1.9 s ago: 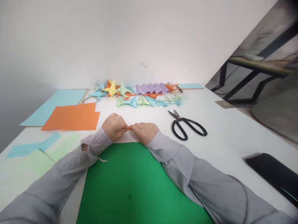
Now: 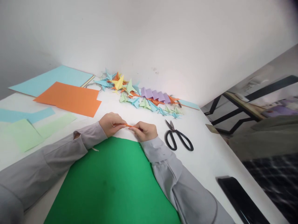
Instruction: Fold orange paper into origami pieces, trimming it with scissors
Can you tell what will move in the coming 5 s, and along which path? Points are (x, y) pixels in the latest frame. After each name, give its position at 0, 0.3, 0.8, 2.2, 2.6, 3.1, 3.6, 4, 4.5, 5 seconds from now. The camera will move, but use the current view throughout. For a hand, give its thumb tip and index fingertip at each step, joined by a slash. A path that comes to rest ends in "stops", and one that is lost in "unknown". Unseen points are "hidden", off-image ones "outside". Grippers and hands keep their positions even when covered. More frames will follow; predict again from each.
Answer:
folded orange origami piece: (129, 126) (129, 124) (127, 118) (123, 122) (124, 124) (125, 123) (124, 120) (126, 120) (130, 116) (126, 116)
left hand: (126, 126)/(128, 126) (126, 126)/(128, 126) (124, 114)/(125, 112) (130, 125)/(127, 127) (131, 122)/(128, 125) (130, 119)/(126, 128) (129, 123)/(123, 124) (125, 111)/(120, 121) (124, 108)/(120, 117) (130, 120)/(128, 122)
right hand: (129, 127)/(131, 130) (131, 125)/(131, 129) (139, 117)/(139, 124) (128, 125)/(131, 129) (128, 125)/(130, 128) (129, 125)/(132, 128) (128, 123)/(131, 127) (130, 123)/(130, 127) (132, 120)/(131, 124) (133, 119)/(133, 124)

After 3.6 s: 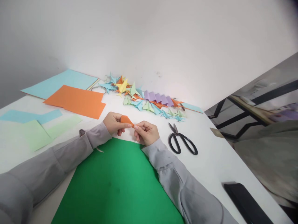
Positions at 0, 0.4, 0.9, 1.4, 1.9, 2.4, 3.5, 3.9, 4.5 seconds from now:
folded orange origami piece: (129, 122) (131, 122) (135, 118) (131, 118) (138, 119) (135, 121) (133, 121) stops
left hand: (134, 126)/(128, 127) (130, 114)/(125, 123) (129, 110)/(125, 119) (135, 122)/(132, 124) (131, 115)/(130, 111) (137, 127)/(137, 117) (136, 126)/(133, 121) (135, 128)/(133, 121) (137, 128)/(134, 124)
right hand: (133, 126)/(135, 129) (135, 126)/(135, 129) (137, 123)/(136, 126) (138, 121)/(137, 126) (145, 120)/(146, 117) (140, 122)/(140, 120) (135, 128)/(137, 122) stops

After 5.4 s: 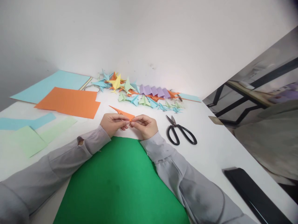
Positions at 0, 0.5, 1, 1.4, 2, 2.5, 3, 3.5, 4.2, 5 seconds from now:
left hand: (131, 121)/(130, 120) (131, 121)/(129, 120) (129, 121)/(128, 121) (130, 121)/(128, 120) (131, 119)/(119, 123) (130, 119)/(118, 122) (130, 119)/(119, 122) stops

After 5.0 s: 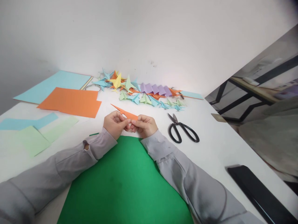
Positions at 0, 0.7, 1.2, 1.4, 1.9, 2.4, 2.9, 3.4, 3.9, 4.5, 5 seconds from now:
folded orange origami piece: (129, 115) (128, 115) (129, 115) (129, 115) (130, 114) (131, 116) (123, 108) (131, 112) (135, 116) stops
left hand: (134, 120)/(122, 121) (134, 118)/(123, 119) (134, 121)/(125, 121) (133, 121)/(125, 120) (131, 122)/(126, 120) (129, 121)/(133, 121) (122, 111)/(119, 112) (127, 115)/(126, 116) (133, 123)/(129, 114) (133, 120)/(131, 117) (130, 118)/(129, 116)
right hand: (131, 121)/(136, 124) (134, 117)/(134, 122) (131, 120)/(135, 125) (131, 120)/(135, 125) (132, 118)/(137, 123) (133, 117)/(135, 125) (126, 123)/(129, 128) (130, 121)/(130, 108) (136, 118)/(134, 116) stops

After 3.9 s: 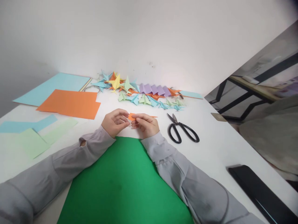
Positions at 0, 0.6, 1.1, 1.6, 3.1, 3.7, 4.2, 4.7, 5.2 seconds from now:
folded orange origami piece: (134, 117) (133, 117) (132, 115) (133, 116) (134, 117) (134, 120) (135, 119) (135, 130) (135, 130)
left hand: (132, 124)/(128, 115) (132, 121)/(130, 118) (129, 119)/(128, 117) (132, 121)/(131, 119) (134, 121)/(130, 121) (134, 123)/(130, 123) (128, 120)/(125, 120) (131, 127)/(128, 126) (134, 128)/(130, 127)
right hand: (135, 119)/(133, 116) (133, 123)/(132, 115) (134, 119)/(132, 115) (131, 122)/(134, 117) (133, 119)/(134, 115) (133, 120)/(139, 103) (148, 108)/(141, 112) (132, 129)/(131, 133) (129, 131)/(131, 134)

